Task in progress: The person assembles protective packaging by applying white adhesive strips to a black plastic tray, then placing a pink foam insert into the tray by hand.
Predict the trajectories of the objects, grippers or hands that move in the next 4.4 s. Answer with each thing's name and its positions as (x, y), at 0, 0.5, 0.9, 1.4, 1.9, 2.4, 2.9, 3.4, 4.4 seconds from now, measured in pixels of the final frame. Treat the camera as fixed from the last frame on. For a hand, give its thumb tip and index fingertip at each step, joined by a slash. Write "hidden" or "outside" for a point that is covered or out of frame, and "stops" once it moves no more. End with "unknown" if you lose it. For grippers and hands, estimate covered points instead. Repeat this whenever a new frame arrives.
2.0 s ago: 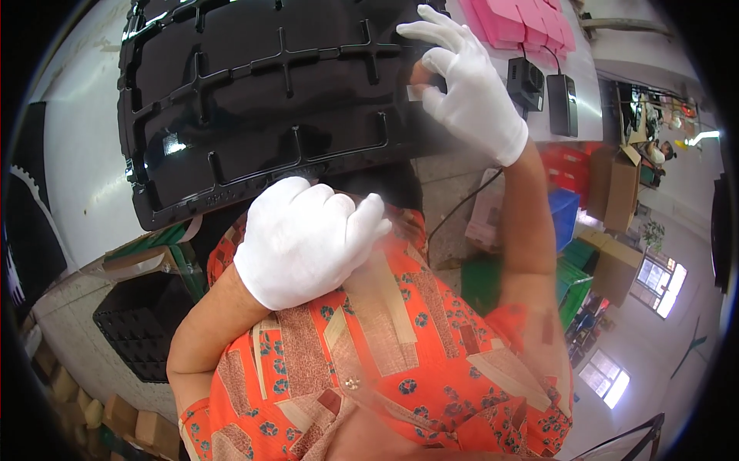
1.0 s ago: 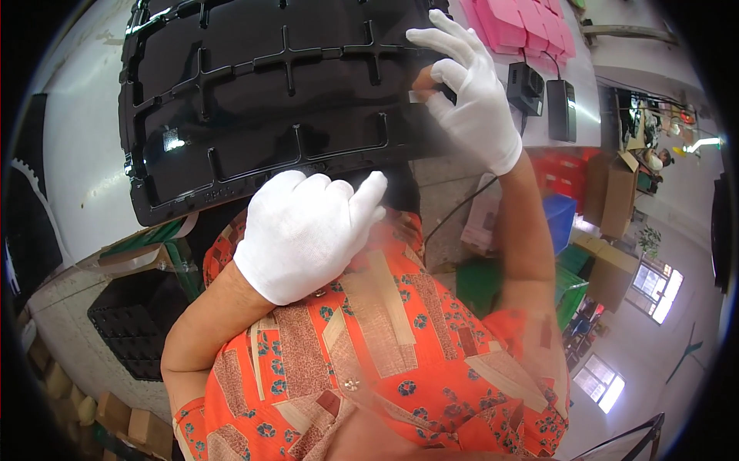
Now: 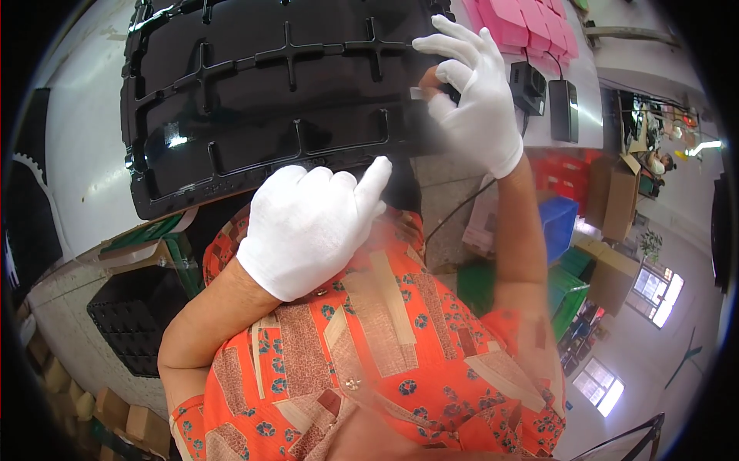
left hand: (360, 208)/(383, 163) (362, 209)/(381, 167) stops
right hand: (440, 84)/(440, 85) (434, 84)/(438, 82) (437, 84)/(437, 82) (437, 83)/(439, 88) (419, 76)/(426, 79) (439, 88)/(439, 87) (432, 91)/(432, 83) (420, 70)/(427, 73) (437, 84)/(434, 82)

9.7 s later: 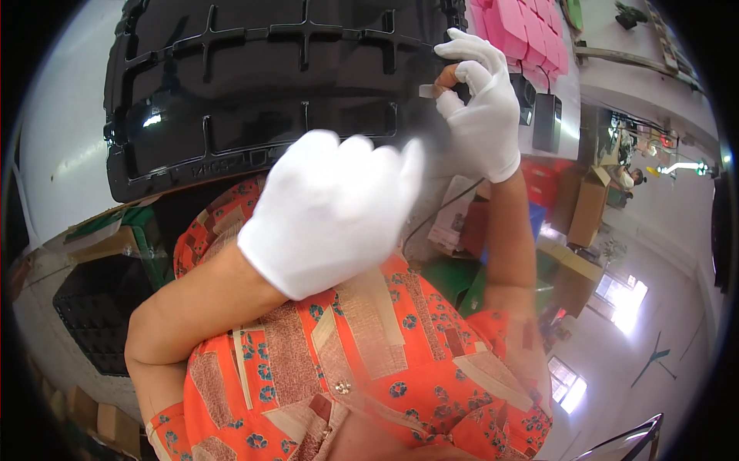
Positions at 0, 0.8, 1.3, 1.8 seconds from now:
left hand: (388, 193)/(406, 145) (425, 152)/(420, 90) (437, 155)/(428, 88) (420, 180)/(417, 118)
right hand: (447, 89)/(448, 85) (441, 78)/(445, 77) (453, 78)/(458, 73) (449, 86)/(454, 76)

